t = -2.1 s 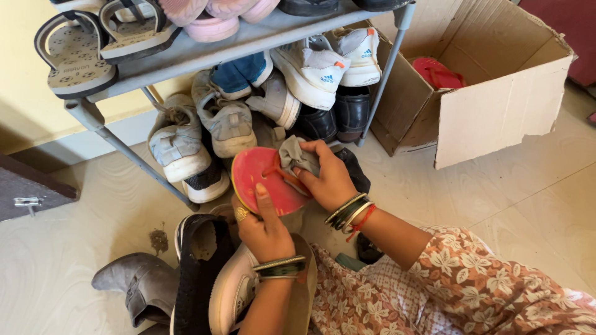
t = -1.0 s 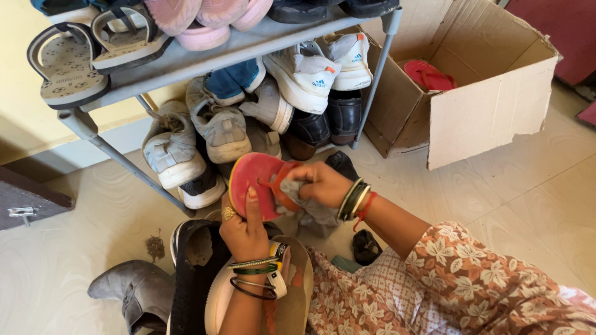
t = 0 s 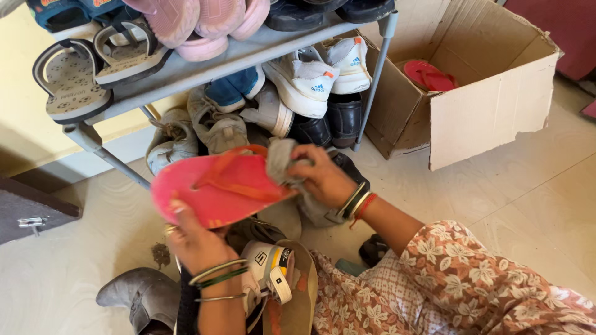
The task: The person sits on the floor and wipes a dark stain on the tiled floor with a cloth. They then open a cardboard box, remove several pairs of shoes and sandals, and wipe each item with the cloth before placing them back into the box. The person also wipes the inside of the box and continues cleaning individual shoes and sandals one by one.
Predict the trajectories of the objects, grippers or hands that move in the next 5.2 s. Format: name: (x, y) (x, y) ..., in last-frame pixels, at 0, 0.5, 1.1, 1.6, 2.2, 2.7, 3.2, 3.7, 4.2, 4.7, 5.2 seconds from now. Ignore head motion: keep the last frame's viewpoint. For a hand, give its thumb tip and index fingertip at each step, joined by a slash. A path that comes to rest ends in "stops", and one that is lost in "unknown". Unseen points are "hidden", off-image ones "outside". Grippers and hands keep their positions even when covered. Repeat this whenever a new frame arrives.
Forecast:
red flip-flop: (226, 189) (252, 184) (242, 179) (243, 182) (282, 204) (282, 199) (251, 181) (277, 184) (264, 183) (268, 193) (263, 193)
grey cloth: (300, 181) (293, 175) (317, 193) (295, 183) (295, 163) (320, 195) (320, 193) (317, 192) (317, 200) (325, 215) (339, 214)
left hand: (172, 201)/(189, 195) (227, 185)/(234, 179) (204, 184)/(208, 177) (221, 186)/(217, 176) (269, 194)/(265, 181) (258, 195)/(258, 186) (218, 190)/(221, 183) (272, 198)/(256, 182) (251, 194)/(241, 179) (248, 198)/(240, 188) (229, 198)/(231, 191)
right hand: (303, 184)/(289, 173) (310, 172)/(287, 150) (313, 181)/(307, 182) (284, 217)/(285, 209) (279, 198)/(256, 182) (304, 169)/(292, 157) (310, 183)/(298, 165) (301, 168)/(304, 151) (302, 176)/(305, 156) (310, 198)/(306, 178) (325, 194)/(317, 184)

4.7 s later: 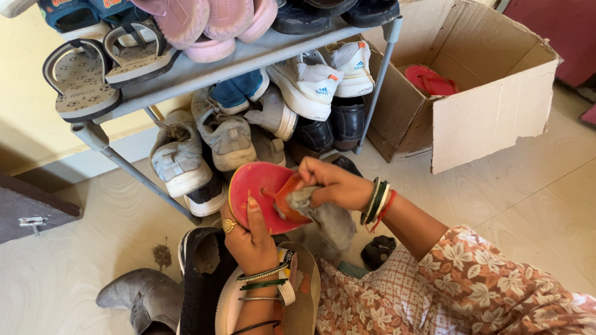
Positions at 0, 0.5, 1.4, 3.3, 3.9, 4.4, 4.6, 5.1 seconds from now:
red flip-flop: (270, 196) (266, 196) (237, 194) (427, 88) (418, 81) stops
grey cloth: (326, 219) (339, 217) (314, 197) (358, 215) (358, 215) (353, 209) (352, 210) (316, 191)
small pale pink sneaker with yellow trim: (251, 290) (251, 290) (251, 290) hidden hidden (258, 288) (256, 286) (262, 273)
left hand: (251, 201)/(243, 191) (232, 202)/(234, 195) (182, 205)/(186, 199) unknown
right hand: (311, 201)/(308, 182) (327, 198)/(319, 188) (310, 182)/(297, 168) (456, 73)/(459, 76) (429, 85)/(437, 80) (356, 219)/(360, 196) (354, 193)/(357, 187) (318, 163)/(317, 161)

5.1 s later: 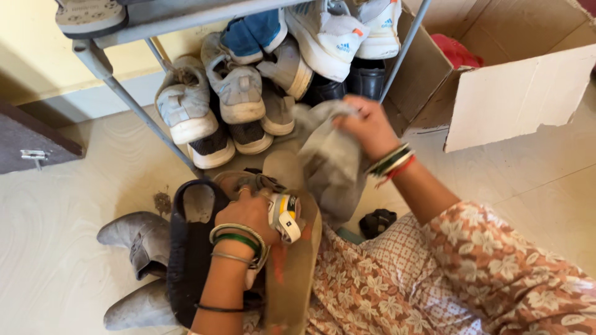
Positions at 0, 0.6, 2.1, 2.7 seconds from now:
grey cloth: (331, 154) (328, 153) (354, 191) (354, 191)
small pale pink sneaker with yellow trim: (268, 225) (292, 179) (280, 190) (351, 163)
left hand: (277, 237)/(266, 193) (297, 200)/(276, 137) (290, 193)/(258, 127) (278, 183)/(275, 140)
right hand: (336, 125)/(334, 123) (319, 138)/(314, 121) (322, 164)/(309, 129) (418, 146)/(413, 125)

